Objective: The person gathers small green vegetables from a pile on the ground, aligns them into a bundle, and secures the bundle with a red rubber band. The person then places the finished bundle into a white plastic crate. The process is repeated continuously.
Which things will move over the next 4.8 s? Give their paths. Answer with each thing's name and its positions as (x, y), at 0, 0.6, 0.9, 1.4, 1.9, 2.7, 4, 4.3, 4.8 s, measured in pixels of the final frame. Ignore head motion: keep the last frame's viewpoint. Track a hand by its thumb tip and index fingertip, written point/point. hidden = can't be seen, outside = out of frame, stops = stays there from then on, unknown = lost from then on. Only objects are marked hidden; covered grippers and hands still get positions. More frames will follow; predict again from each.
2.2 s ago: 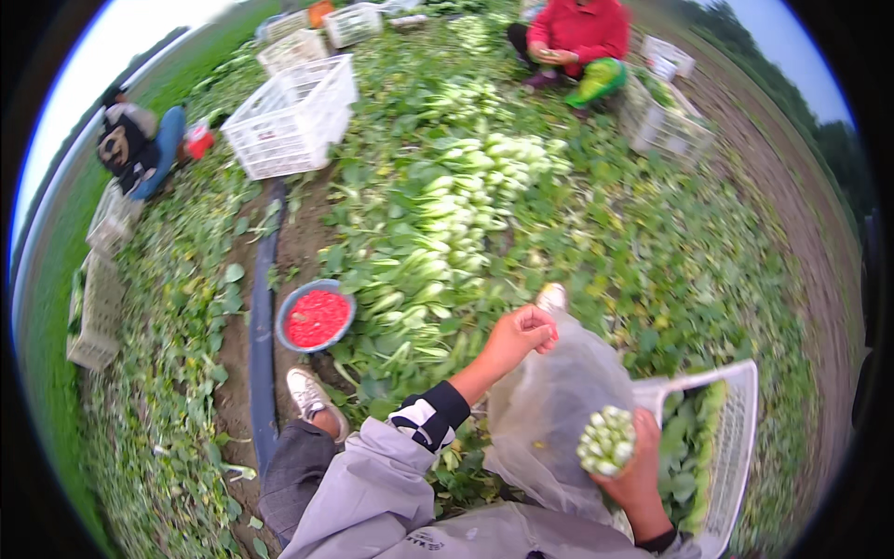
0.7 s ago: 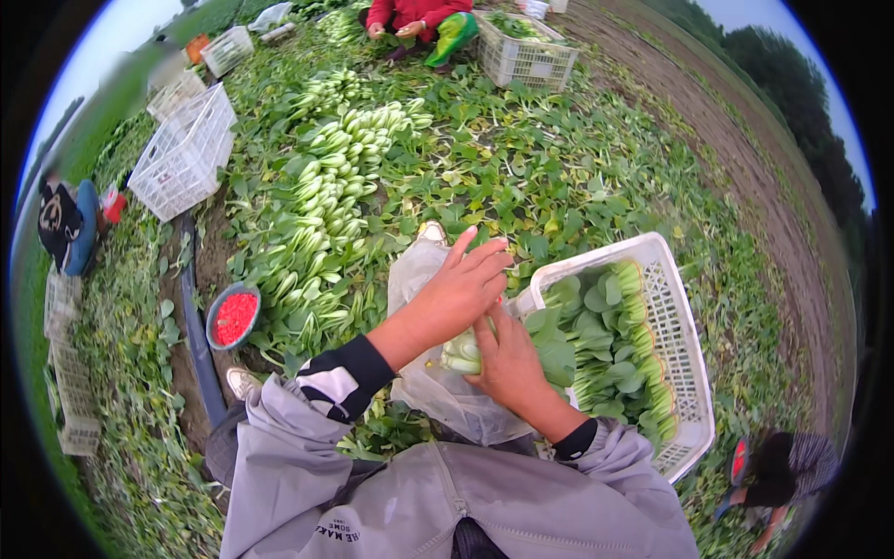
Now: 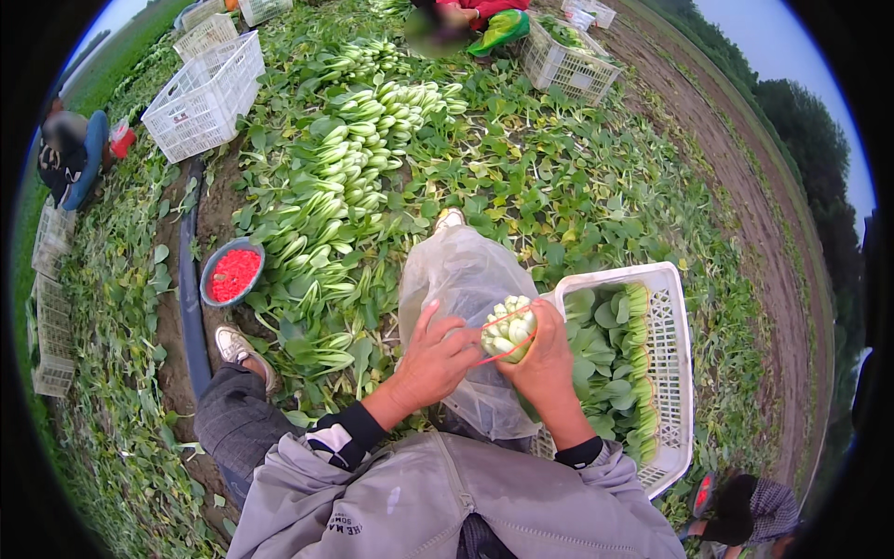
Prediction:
bundle of baby bok choy: (508, 328) (514, 324) (516, 326) (533, 335) (557, 361) (611, 308) hidden (600, 309) (600, 309)
red rubber band: (500, 340) (516, 343) (516, 349) (531, 359) (552, 399) (612, 307) hidden hidden hidden
bundle of baby bok choy: hidden hidden hidden hidden hidden hidden (340, 346) (374, 326) (389, 329)
left hand: (464, 361)/(477, 355) (483, 328)/(518, 295) (483, 341)/(502, 288) (508, 346)/(510, 306) (565, 298)/(594, 294) (438, 288)/(438, 271) (344, 357)/(336, 337) (385, 341)/(375, 319) (320, 299)/(311, 292)
right hand: (499, 351)/(537, 304) (500, 347)/(548, 304) (497, 351)/(550, 303) (506, 362)/(569, 313) (514, 385)/(599, 342) (603, 312)/(639, 294) (524, 304)/(540, 263) (366, 333)/(387, 303) (395, 313)/(392, 307)

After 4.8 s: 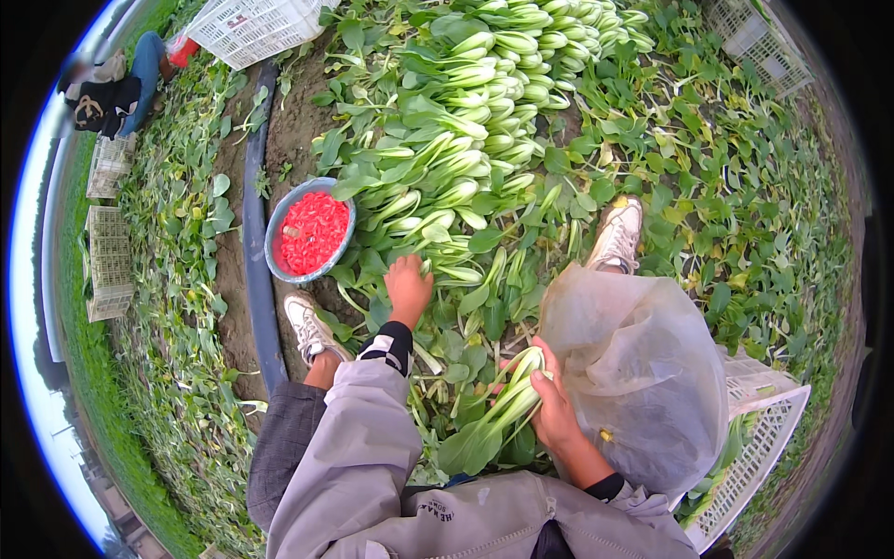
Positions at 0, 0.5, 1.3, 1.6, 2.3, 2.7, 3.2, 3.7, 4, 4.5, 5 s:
bundle of baby bok choy: (521, 384) (524, 394) (513, 389) (540, 388) (525, 396) (534, 393) (525, 401) (525, 403) (526, 398) (531, 391) (546, 383)
left hand: (426, 271)/(415, 260) (445, 238)/(436, 215) (497, 386)/(507, 356) (469, 414)/(494, 393) (507, 386)/(518, 353) (502, 352)/(508, 324) (506, 263)/(497, 245) (511, 259)/(502, 249) (509, 263)/(502, 250) (520, 197)/(524, 190) (509, 258)/(523, 226)
right hand: (536, 371)/(530, 344) (531, 373)/(524, 358) (504, 407)/(517, 358) (536, 394)/(539, 352) (508, 408)/(517, 360) (515, 402)/(521, 370) (508, 413)/(511, 380) (509, 412)/(512, 378) (509, 409)/(513, 376) (515, 398)/(517, 369) (527, 391)/(537, 359)

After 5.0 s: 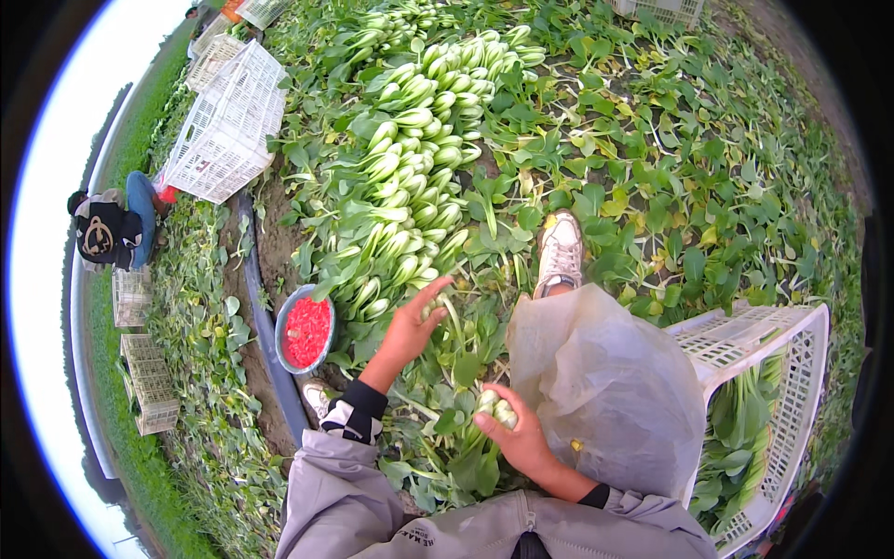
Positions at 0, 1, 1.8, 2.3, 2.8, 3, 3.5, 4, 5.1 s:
bundle of baby bok choy: (496, 409) (491, 424) (513, 426) (501, 426) (512, 403) (512, 407) (531, 484) outside (627, 477)
left hand: (443, 313)/(444, 284) (476, 443)/(475, 395) (487, 438)/(495, 417) (415, 357)/(420, 347) (463, 256)/(467, 245) (451, 271)/(452, 260) (482, 497)/(539, 478) outside/(645, 548) (598, 486)/(613, 474)
right hand: (475, 420)/(485, 391) (479, 448)/(505, 375) (486, 450)/(507, 377) (479, 444)/(485, 399) (487, 420)/(501, 377) (489, 420)/(505, 379) (497, 499)/(501, 426) outside/(672, 538) (610, 495)/(626, 448)

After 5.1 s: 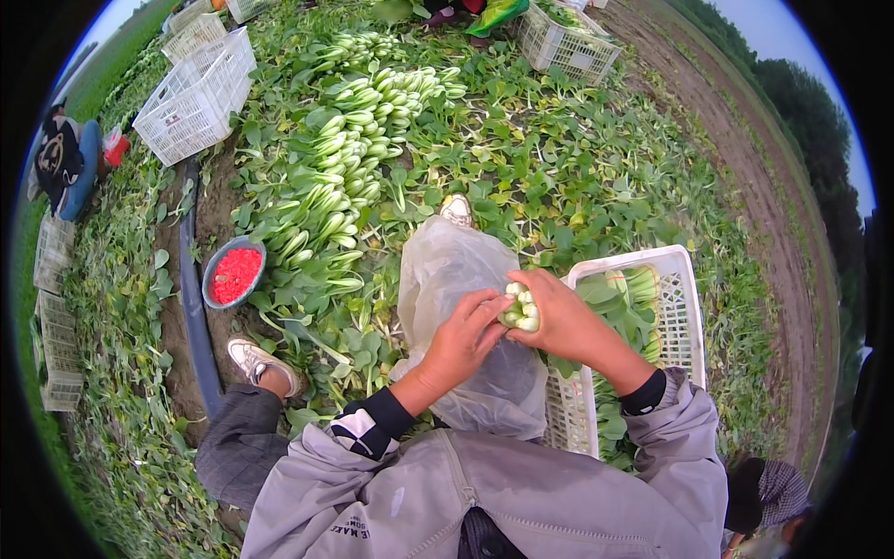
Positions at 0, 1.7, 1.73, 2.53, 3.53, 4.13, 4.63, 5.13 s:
bundle of baby bok choy: (521, 307) (536, 314) (537, 315) (539, 311) (543, 312) (553, 313) (584, 326) (583, 328)
left hand: (500, 329)/(508, 299) (516, 326)/(515, 313) (515, 327)/(516, 313) (514, 327)/(517, 312) (524, 327)/(519, 313) (371, 333)/(366, 325) (363, 287)/(365, 279) (361, 263)/(364, 254)
right hand: (512, 334)/(513, 276) (518, 351)/(530, 273) (520, 350)/(531, 273) (544, 336)/(530, 270) (542, 336)/(537, 274) (548, 326)/(563, 280) (568, 336)/(596, 294) (566, 340)/(599, 302)

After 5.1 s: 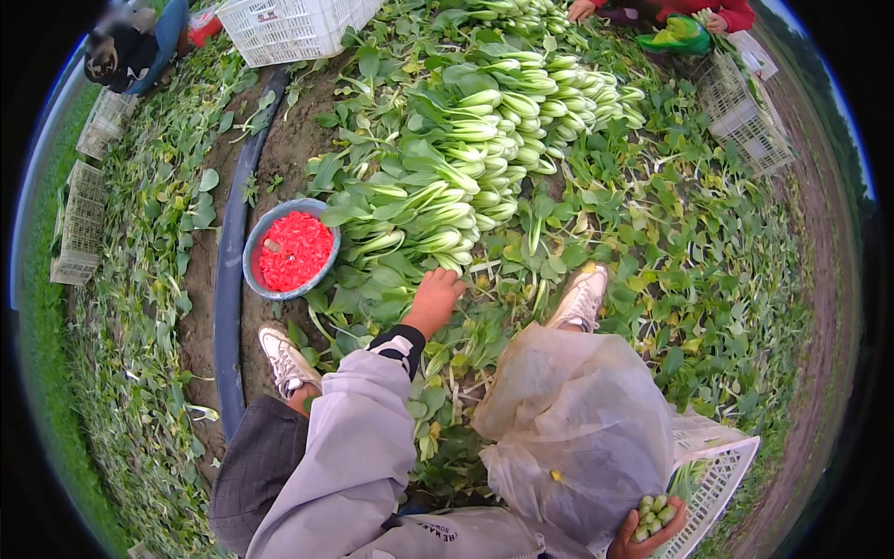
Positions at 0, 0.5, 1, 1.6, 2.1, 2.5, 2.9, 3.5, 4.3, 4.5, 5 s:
bundle of baby bok choy: (652, 516) (638, 507) (633, 513) (634, 510) (631, 509) (632, 509) (637, 502) (658, 513) (637, 503) stops
left hand: (453, 296)/(461, 287) (520, 357)/(525, 354) (592, 534)/(608, 506) (611, 522)/(619, 500) (597, 514)/(601, 493) (608, 518)/(617, 498) (582, 450)/(594, 445) (425, 304)/(431, 292) (606, 511)/(617, 470) (616, 516)/(626, 475) (620, 499)/(646, 473)
right hand: (632, 515)/(680, 503) (620, 514)/(670, 488) (619, 518)/(663, 489) (594, 536)/(664, 472) (607, 526)/(662, 478) (603, 531)/(667, 482) (617, 510)/(671, 485) (638, 511)/(689, 495) (616, 520)/(665, 479) (620, 527)/(662, 479) (619, 511)/(677, 485)

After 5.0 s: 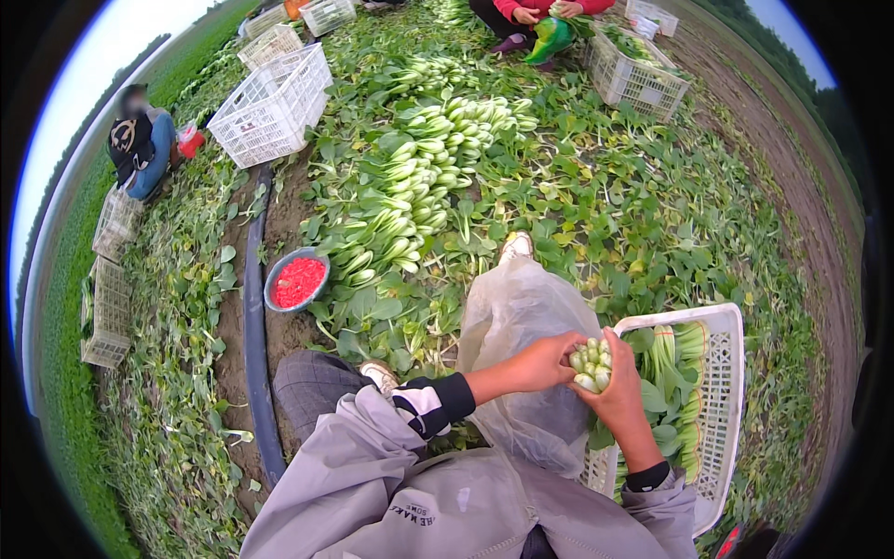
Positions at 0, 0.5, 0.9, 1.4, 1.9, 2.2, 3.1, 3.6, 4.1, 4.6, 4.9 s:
bundle of baby bok choy: (591, 363) (608, 376) (632, 384) (640, 390) (635, 389) (607, 371) (586, 366) (583, 369) stops
left hand: (572, 372)/(588, 344) (378, 245)/(378, 239) (388, 227)/(385, 217) (391, 227)/(389, 218) (404, 206)/(407, 195) (422, 182)/(427, 174) (560, 387)/(561, 366) (551, 373)/(551, 365) (554, 386)/(555, 350) (555, 392)/(554, 352) (562, 395)/(559, 351)
right hand: (577, 383)/(607, 331) (594, 386)/(629, 350) (607, 382)/(652, 365) (614, 395)/(662, 375) (609, 395)/(655, 367) (593, 381)/(636, 348) (568, 391)/(608, 332) (566, 396)/(603, 331) (566, 390)/(597, 331) (568, 395)/(591, 326) (571, 401)/(586, 328)

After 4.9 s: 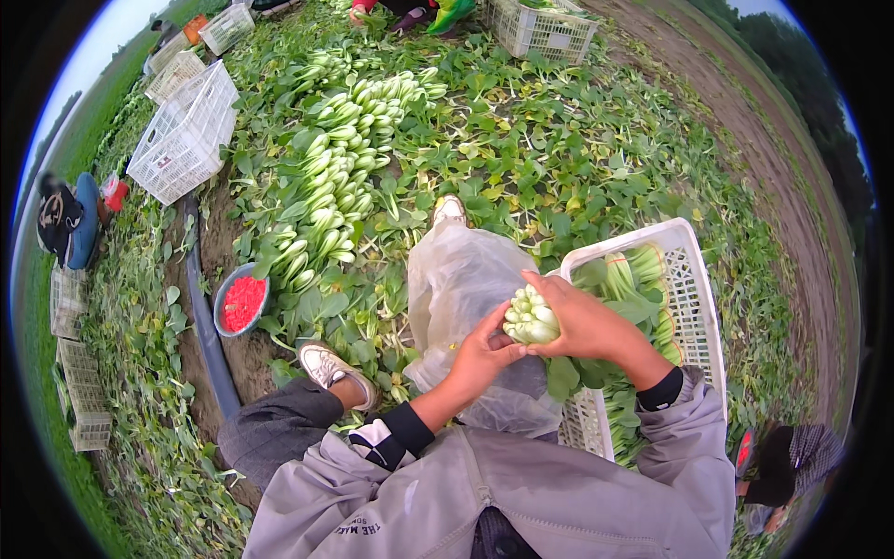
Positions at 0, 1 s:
bundle of baby bok choy: (531, 316) (585, 314)
left hand: (523, 345)/(509, 302) (290, 255)/(293, 246)
right hand: (534, 349)/(528, 271) (574, 332)/(602, 284)

